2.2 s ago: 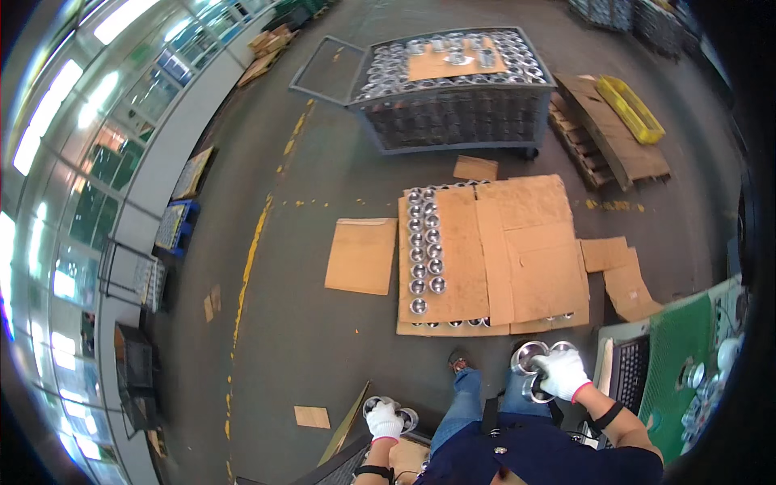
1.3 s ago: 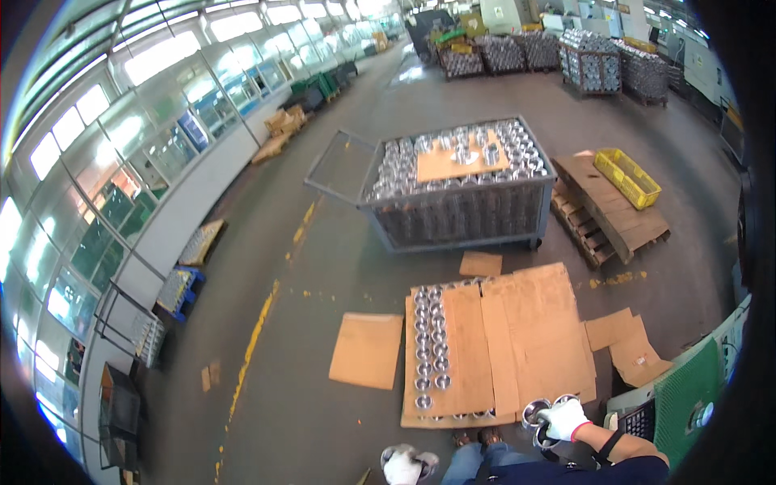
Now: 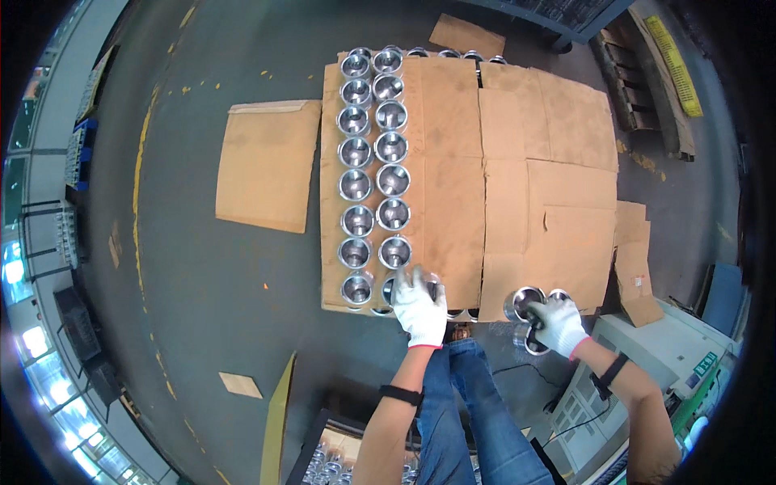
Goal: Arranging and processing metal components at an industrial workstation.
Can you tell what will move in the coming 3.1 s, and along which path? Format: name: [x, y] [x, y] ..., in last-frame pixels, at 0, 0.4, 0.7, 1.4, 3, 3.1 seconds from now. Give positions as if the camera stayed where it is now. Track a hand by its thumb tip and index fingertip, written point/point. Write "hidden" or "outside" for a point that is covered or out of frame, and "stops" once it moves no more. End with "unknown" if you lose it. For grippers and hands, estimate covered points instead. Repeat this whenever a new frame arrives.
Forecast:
bunch of three aluminium pistons: [537, 316] [492, 197] [456, 139] [425, 76] hidden hidden
left hand: [439, 285]/[415, 267] [455, 252]/[451, 208] [452, 256]/[452, 201] [458, 257]/[460, 205] [454, 473]/[483, 449] [463, 473]/[490, 445]
right hand: [540, 327]/[533, 311] [496, 208]/[489, 193] [459, 144]/[453, 131] [428, 93]/[428, 68] outside/[400, 483] outside/[380, 482]

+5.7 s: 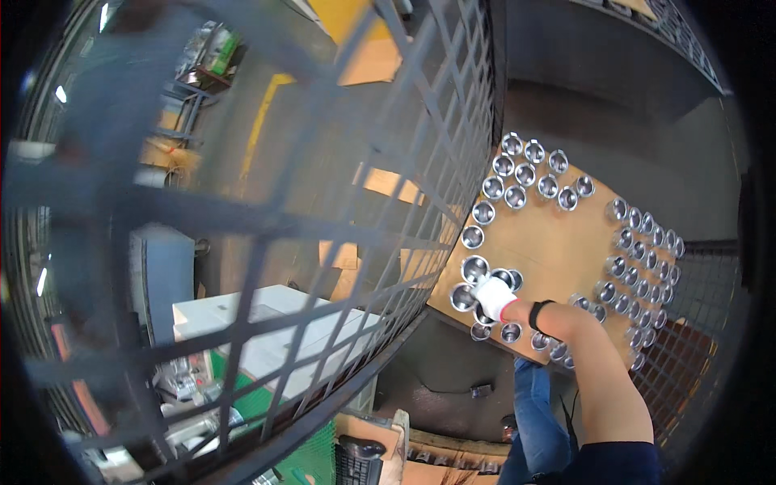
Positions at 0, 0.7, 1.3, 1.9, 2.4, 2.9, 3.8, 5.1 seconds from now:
bunch of three aluminium pistons: [477, 289] [598, 357] [301, 431] [241, 431] hidden hidden hidden [246, 431]
bunch of three aluminium pistons: hidden hidden hidden hidden [607, 302] [607, 302] [598, 304] [403, 451]
right hand: [481, 295]/[480, 292] [612, 373]/[589, 353] [319, 448]/[304, 432] [266, 448]/[251, 442] [559, 436]/[563, 426] [589, 339]/[597, 319] [591, 308]/[591, 300] [422, 444]/[408, 440]

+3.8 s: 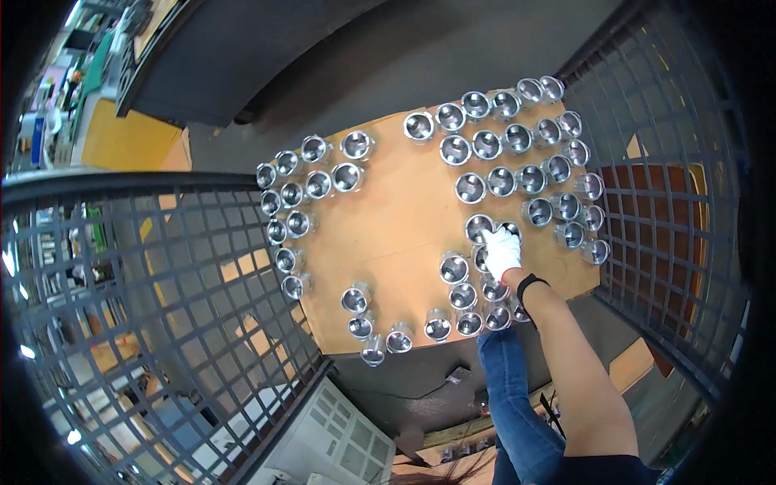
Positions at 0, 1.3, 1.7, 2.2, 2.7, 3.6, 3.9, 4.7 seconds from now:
bunch of three aluminium pistons: [491, 240] outside outside outside outside outside stops
left hand: [417, 479]/[395, 469] [501, 478]/[504, 470] outside [489, 484]/[495, 475] outside outside outside outside
right hand: [490, 247]/[485, 237] outside outside outside outside outside outside outside

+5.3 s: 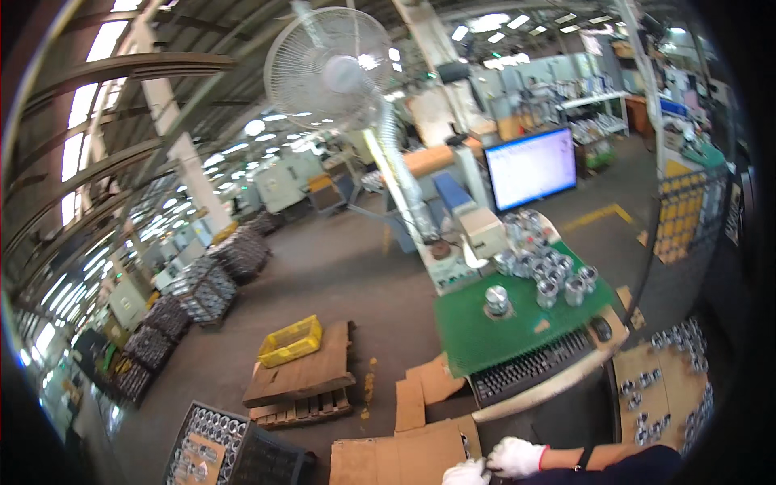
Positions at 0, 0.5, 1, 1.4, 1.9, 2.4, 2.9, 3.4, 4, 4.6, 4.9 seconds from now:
aluminium piston: [547, 293] [547, 293] [547, 293] [549, 297] [491, 366] [449, 365] [498, 316] [497, 302] [496, 313] [499, 299] [520, 298]
left hand: [486, 471]/[482, 467] [470, 456]/[467, 450] [479, 415]/[472, 408] [491, 385]/[485, 379] [462, 387]/[470, 390] [429, 371]/[443, 367] [445, 355]/[445, 354] [474, 371]/[473, 371] [469, 380]/[468, 378] [468, 370]/[458, 368] [508, 326]/[489, 315]
right hand: [494, 475]/[496, 466] [490, 448]/[484, 442] [540, 358]/[536, 355] [556, 306]/[552, 304] [501, 369]/[502, 367] [474, 346]/[462, 357] [506, 294]/[487, 317] [504, 284]/[486, 304] [503, 290]/[480, 312] [510, 280]/[490, 296] [528, 278]/[515, 298]

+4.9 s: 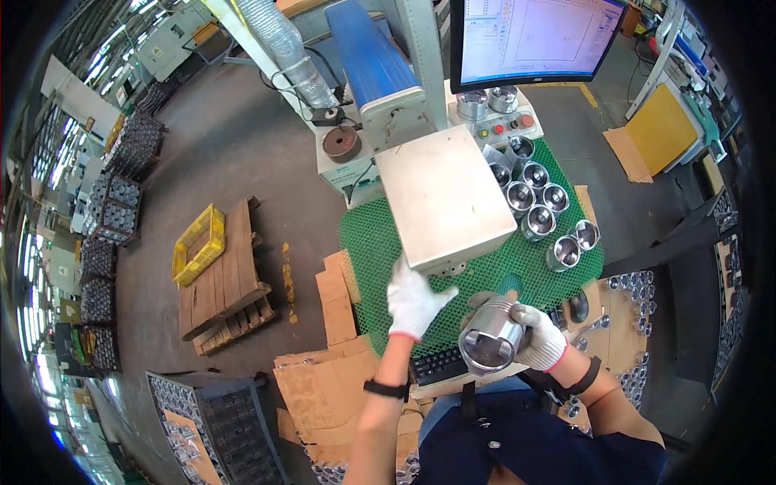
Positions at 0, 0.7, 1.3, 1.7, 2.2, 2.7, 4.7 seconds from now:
aluminium piston: [422, 275] [393, 319] [369, 395] [387, 415] [369, 427] [350, 425] [365, 246]
aluminium piston: [491, 337] [499, 309] [470, 283] [431, 256] [426, 254] [428, 261] [428, 261]
left hand: [452, 289]/[421, 259] [359, 329]/[381, 298] [353, 397]/[358, 370] [386, 411]/[382, 397] [390, 423]/[352, 413] [377, 423]/[317, 400] [389, 380]/[382, 370]
right hand: [516, 309]/[477, 304] [515, 276]/[490, 285] [473, 277]/[473, 253] [432, 276]/[427, 232] [418, 256]/[421, 243] [474, 345]/[472, 328] [417, 339]/[410, 325]

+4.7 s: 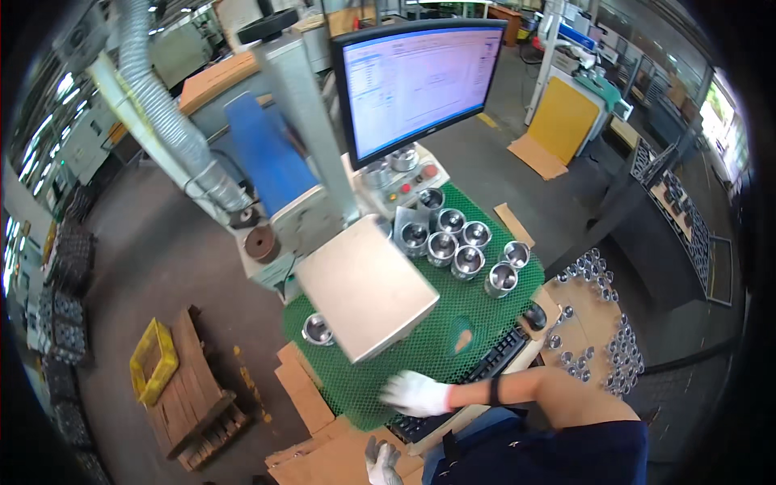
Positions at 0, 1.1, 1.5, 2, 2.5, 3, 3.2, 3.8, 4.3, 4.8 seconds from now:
aluminium piston: [380, 331] [380, 331] [380, 331] [381, 392] [381, 440] [389, 473] [380, 479] [353, 483] [386, 466] [371, 409]
aluminium piston: [501, 279] [384, 438] [414, 428] [488, 355] [388, 320] [383, 323] [380, 324] [385, 329] stops
left hand: [383, 445]/[374, 439] [422, 444]/[382, 425] [434, 438]/[392, 419] [396, 320]/[381, 310] [400, 435]/[365, 432] [392, 470]/[372, 463] [371, 483]/[366, 462] outside/[341, 461] [397, 465]/[349, 452] [396, 465]/[379, 455]
right hand: [396, 402]/[384, 391] [399, 415]/[381, 421] [429, 443]/[392, 401] [491, 335]/[479, 338] [399, 337]/[379, 306] [397, 336]/[374, 308] [387, 334]/[367, 318] [431, 382]/[421, 366] [420, 462]/[403, 447] [372, 414]/[377, 402]

